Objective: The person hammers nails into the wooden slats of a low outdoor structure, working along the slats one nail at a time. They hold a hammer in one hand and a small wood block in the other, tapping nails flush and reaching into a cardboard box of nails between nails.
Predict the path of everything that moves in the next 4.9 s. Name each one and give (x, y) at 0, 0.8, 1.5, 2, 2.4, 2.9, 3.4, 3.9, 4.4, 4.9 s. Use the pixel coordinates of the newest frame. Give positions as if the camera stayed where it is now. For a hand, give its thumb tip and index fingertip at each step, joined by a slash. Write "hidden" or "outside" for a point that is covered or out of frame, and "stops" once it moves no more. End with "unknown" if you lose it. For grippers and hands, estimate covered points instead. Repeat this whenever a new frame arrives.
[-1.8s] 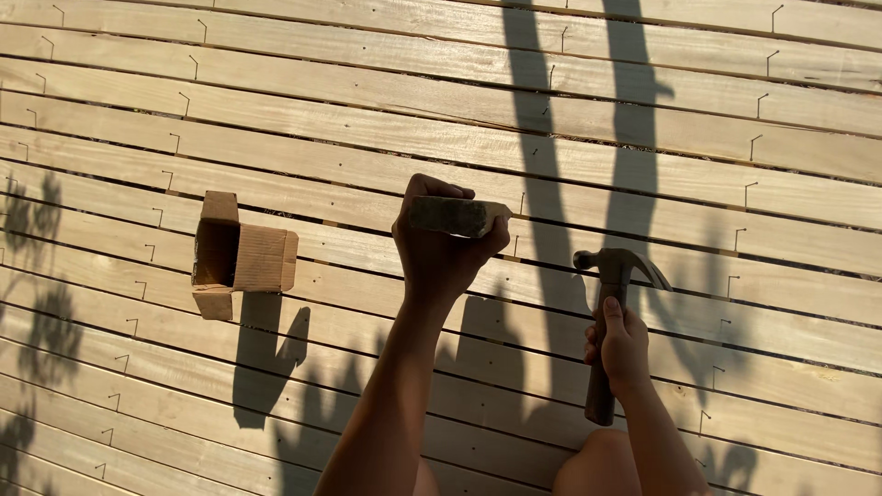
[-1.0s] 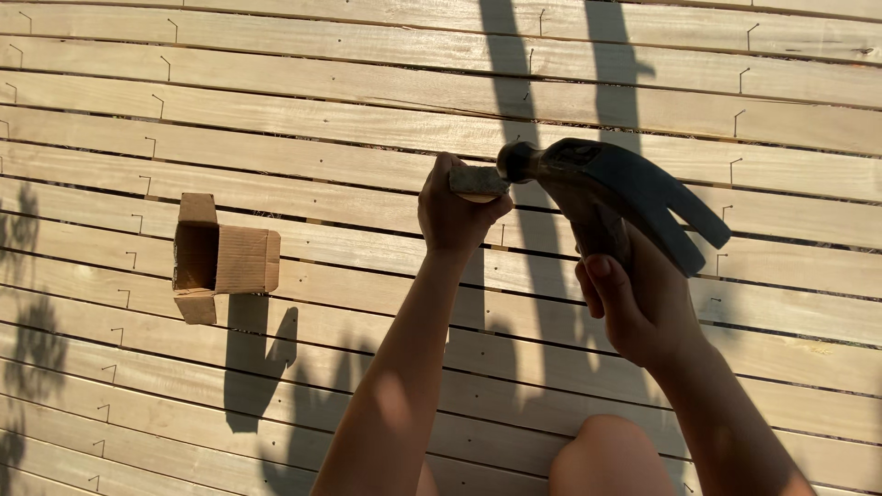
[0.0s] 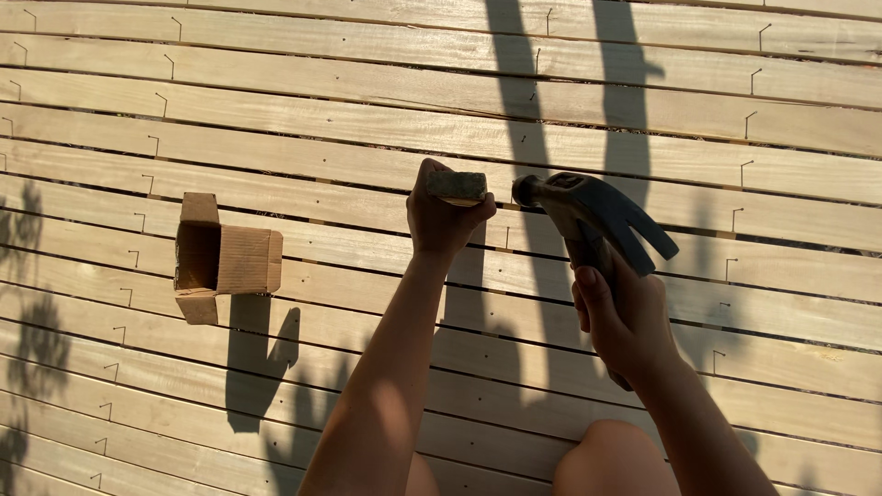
claw hammer with wooden handle: (590, 248) (577, 269) (551, 242) (556, 220) (554, 237) (619, 179) stops
tapered wood block: (456, 189) (458, 182) (454, 181) (452, 178) (451, 184) (460, 157) (429, 100) (456, 118) stops
left hand: (496, 192)/(453, 178) (495, 191)/(455, 174) (492, 187)/(454, 170) (494, 187)/(454, 168) (492, 187)/(452, 166) (498, 165)/(456, 140) (474, 119)/(434, 104) (425, 127)/(408, 103) (418, 160)/(399, 128) (416, 164)/(399, 135)
right hand: (579, 270)/(574, 272) (562, 283)/(566, 289) (537, 246)/(552, 250) (542, 232)/(551, 242) (536, 231)/(550, 245) (598, 172)/(638, 165) (537, 194)/(554, 159) (535, 210)/(554, 173) (535, 219)/(554, 181) (536, 224)/(554, 188)

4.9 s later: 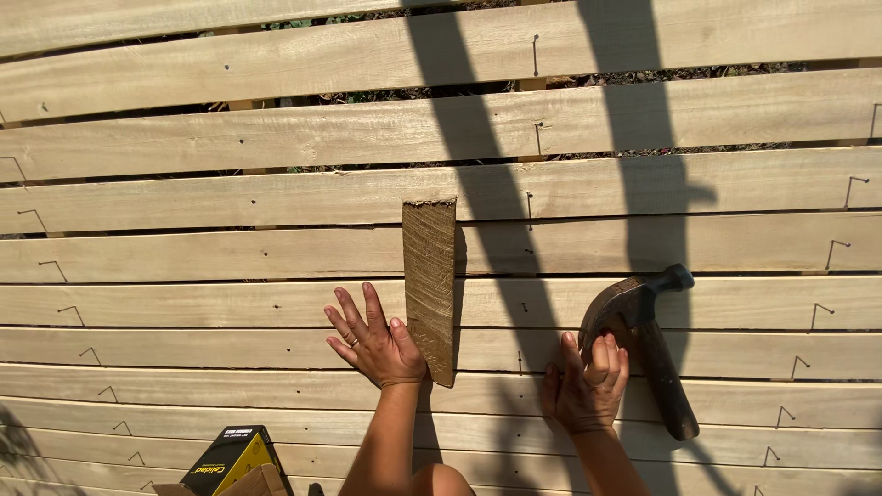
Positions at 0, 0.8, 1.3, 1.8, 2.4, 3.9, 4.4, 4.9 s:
claw hammer with wooden handle: (649, 340) (649, 340) (649, 340) (649, 340) (649, 340) outside outside outside
tapered wood block: (430, 285) (430, 285) (430, 285) (430, 285) (439, 246) (443, 334) (478, 349) (473, 336)
left hand: (395, 314)/(364, 278) (397, 318)/(364, 279) (402, 311)/(370, 274) (396, 304)/(365, 266) (470, 252)/(394, 214) (492, 326)/(442, 306) (510, 341)/(464, 332) (510, 328)/(465, 325)
right hand: (549, 358)/(566, 322) (548, 361)/(568, 324) (553, 358)/(568, 323) (550, 353)/(558, 320) (556, 364)/(557, 339) outside outside outside

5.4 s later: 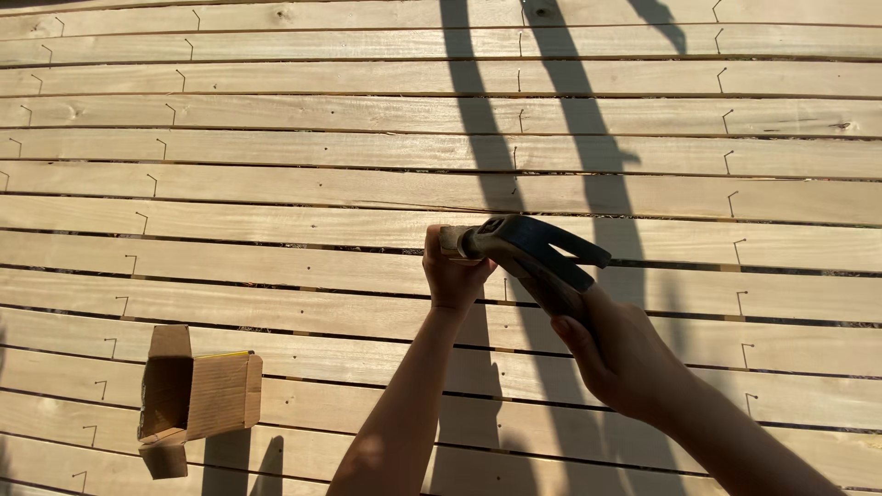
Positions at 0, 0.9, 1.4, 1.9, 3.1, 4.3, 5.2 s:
claw hammer with wooden handle: (551, 282) (574, 303) (571, 310) (550, 289) (550, 319) (552, 311) (593, 259)
tapered wood block: (459, 245) (468, 265) (455, 253) (447, 249) (454, 252) (448, 239) (371, 118)
left hand: (497, 248)/(458, 233) (473, 265)/(461, 247) (470, 261)/(461, 246) (469, 259)/(463, 244) (468, 265)/(464, 247) (464, 260)/(460, 245) (424, 162)/(410, 133)
right hand: (560, 310)/(561, 297) (573, 326)/(579, 333) (567, 332)/(577, 333) (546, 322)/(547, 287) (557, 345)/(570, 334) (550, 331)/(570, 330) (588, 270)/(584, 289)

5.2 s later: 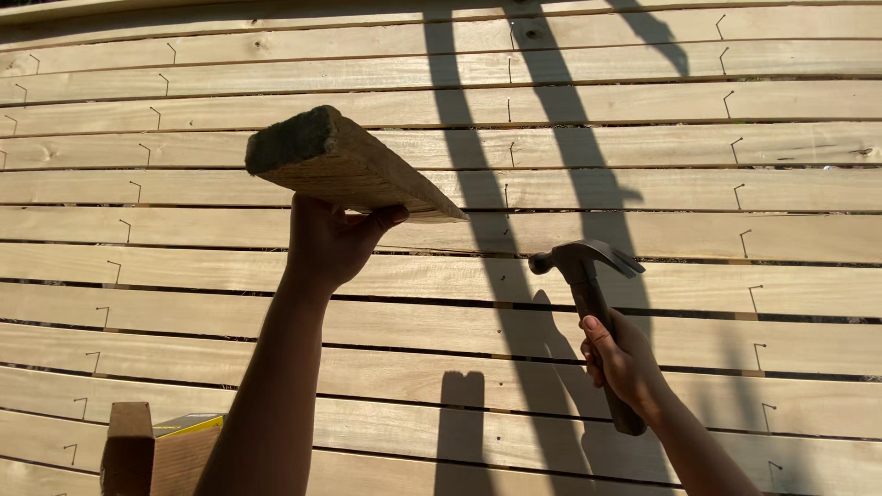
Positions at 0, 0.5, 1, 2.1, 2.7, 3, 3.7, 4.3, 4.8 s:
claw hammer with wooden handle: (593, 306) (609, 287) (630, 273) (549, 240) (612, 222) (538, 256) (586, 269) (549, 317) (533, 313)
tapered wood block: (345, 168) (426, 210) (415, 212) (458, 238) (465, 236) (453, 238) (466, 228) stops
left hand: (401, 217)/(386, 185) (447, 244)/(443, 221) (438, 245)/(436, 228) (459, 254)/(440, 236) (456, 254)/(441, 230) (454, 257)/(440, 229) (451, 252)/(442, 223) stops
right hand: (588, 316)/(584, 334) (610, 309)/(598, 320) (631, 313)/(619, 315) (570, 290)/(600, 316) (597, 278)/(598, 283) (551, 297)/(560, 301) (584, 298)/(578, 311) (544, 328)/(553, 314) (530, 330)/(549, 328)

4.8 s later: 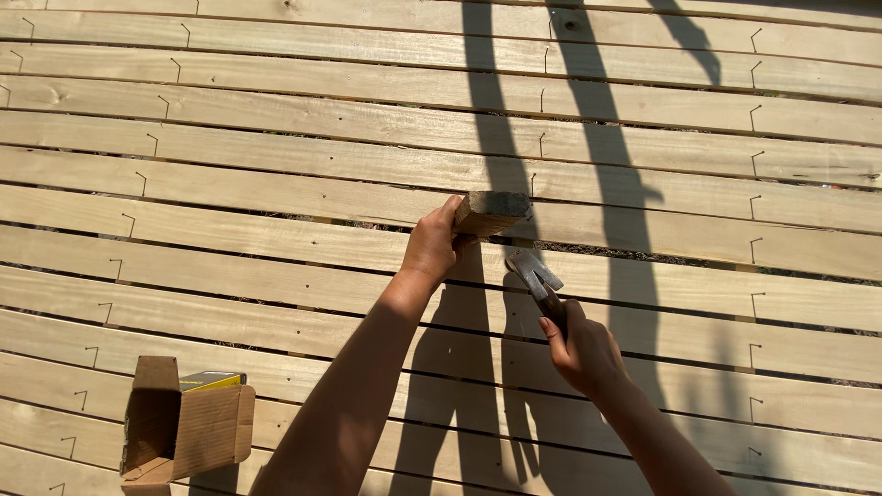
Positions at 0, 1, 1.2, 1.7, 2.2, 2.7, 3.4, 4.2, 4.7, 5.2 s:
claw hammer with wooden handle: (547, 299) (569, 287) (602, 304) (597, 283) (643, 226) (598, 174) (574, 178) (645, 198) (703, 184) (655, 199)
tapered wood block: (491, 214) (485, 204) (483, 203) (455, 165) (502, 137) (481, 160) (496, 171) (496, 178) (495, 183) (501, 200)
left hand: (473, 234)/(465, 204) (482, 234)/(473, 196) (481, 234)/(476, 204) (474, 192)/(471, 172) (498, 168)/(490, 127) (489, 186)/(476, 154) (498, 186)/(486, 153) (491, 192)/(474, 169) (491, 195)/(474, 178) (483, 204)/(482, 182)
right hand: (544, 315)/(560, 315) (567, 302)/(574, 317) (609, 297)/(586, 317) (579, 288)/(582, 300) (629, 245)/(623, 261) (601, 204)/(626, 228) (582, 197)/(600, 203) (635, 223)/(618, 234) (668, 207)/(650, 212) (651, 216)/(631, 225)

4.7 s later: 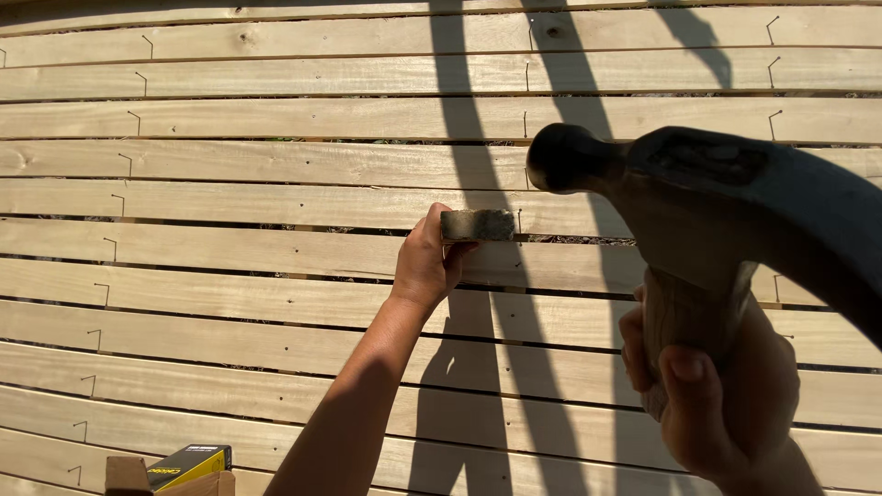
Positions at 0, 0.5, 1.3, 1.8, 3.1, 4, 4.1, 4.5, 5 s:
claw hammer with wooden handle: (700, 282) (645, 285) (605, 294) (580, 306) (587, 273) (675, 278) (554, 300) (551, 294) (567, 292)
tapered wood block: (477, 226) (485, 245) (488, 223) (484, 225) (483, 219) (492, 211) (491, 210) (488, 222) (441, 118)
left hand: (474, 238)/(453, 223) (466, 249)/(461, 228) (475, 239)/(453, 217) (477, 237)/(455, 216) (474, 241)/(458, 215) (475, 234)/(456, 207) (475, 232)/(455, 202) (480, 247)/(471, 211) (455, 172)/(438, 131)
right hand: (655, 319)/(639, 304) (639, 315)/(620, 307) (601, 314)/(602, 335) (578, 325)/(582, 330) (584, 304)/(590, 308) (634, 309)/(631, 297) (556, 303)/(573, 302) (549, 319)/(566, 319) (564, 296)/(557, 306)

